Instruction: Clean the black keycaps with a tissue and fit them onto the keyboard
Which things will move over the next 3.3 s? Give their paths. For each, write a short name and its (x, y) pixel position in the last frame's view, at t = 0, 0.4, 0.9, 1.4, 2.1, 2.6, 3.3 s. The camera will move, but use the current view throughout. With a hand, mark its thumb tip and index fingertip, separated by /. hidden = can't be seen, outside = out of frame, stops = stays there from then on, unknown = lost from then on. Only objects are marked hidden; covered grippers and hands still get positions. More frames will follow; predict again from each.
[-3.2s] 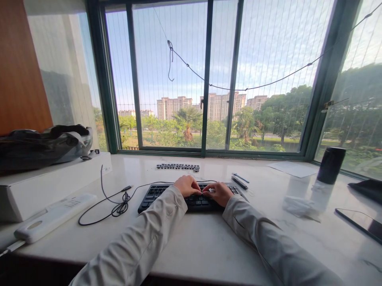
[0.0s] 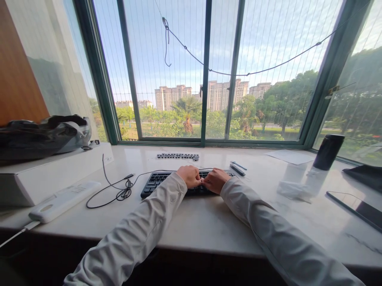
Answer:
left hand: (202, 182)/(198, 183) (202, 181)/(197, 183) (200, 182)/(197, 183) (195, 171)/(193, 174) (195, 175)/(195, 173) (193, 171)/(190, 173) (195, 160)/(194, 161)
right hand: (203, 182)/(207, 186) (202, 182)/(207, 185) (200, 183)/(208, 185) (203, 180)/(203, 180) (232, 175)/(234, 172) (232, 172)/(235, 170) (218, 168)/(216, 170)

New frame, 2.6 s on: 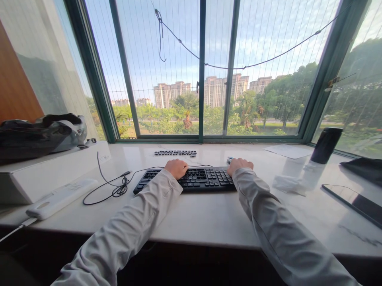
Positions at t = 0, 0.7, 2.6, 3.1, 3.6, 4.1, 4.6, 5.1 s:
left hand: (189, 168)/(187, 169) (192, 156)/(191, 157) (205, 165)/(205, 160) (206, 164)/(205, 161) (209, 168)/(205, 165) (208, 164)/(205, 161) stops
right hand: (229, 167)/(232, 166) (214, 164)/(213, 166) unknown

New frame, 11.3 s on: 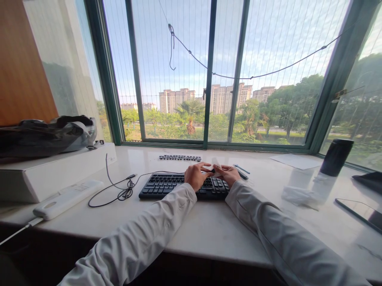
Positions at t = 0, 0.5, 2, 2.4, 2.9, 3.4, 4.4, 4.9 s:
left hand: (214, 173)/(212, 166) (213, 172)/(210, 166) (210, 171)/(209, 167) (211, 169)/(211, 164) (211, 166)/(208, 163) (208, 164)/(205, 163) (212, 170)/(211, 167) (212, 169)/(209, 167)

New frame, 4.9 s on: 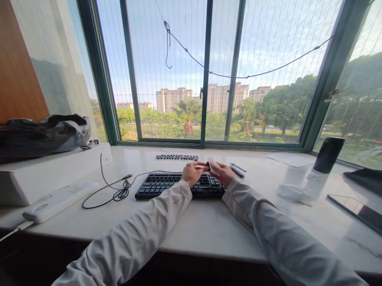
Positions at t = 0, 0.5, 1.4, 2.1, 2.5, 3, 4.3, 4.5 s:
black keycap: (208, 164) (207, 167) (202, 160) (204, 164) (206, 166) (206, 168) (206, 177) (205, 180)
left hand: (209, 168)/(206, 166) (210, 169)/(207, 167) (203, 161)/(202, 160) (203, 163)/(202, 163) (204, 165)/(203, 165) (204, 169)/(206, 168) (203, 179)/(205, 178) (203, 182)/(205, 181)
right hand: (211, 164)/(209, 163) (209, 165)/(208, 164) (214, 162)/(214, 163) (208, 169)/(208, 160) (208, 169)/(208, 163) (209, 169)/(209, 167) (208, 178)/(208, 178) (207, 181)/(208, 180)

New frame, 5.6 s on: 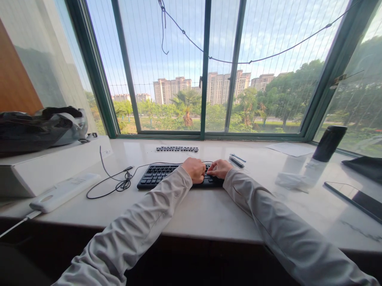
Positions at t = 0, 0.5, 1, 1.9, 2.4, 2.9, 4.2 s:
black keycap: hidden hidden hidden hidden (208, 142) (210, 156) hidden
left hand: (203, 176)/(201, 176) (196, 163)/(194, 165) (185, 159)/(185, 161) (197, 152)/(196, 152) (207, 145)/(205, 145) (208, 159)/(208, 157) (211, 164)/(211, 151)
right hand: (207, 173)/(209, 172) (206, 170)/(207, 169) (216, 164)/(211, 159) (219, 164)/(214, 155) (217, 161)/(217, 161) unknown

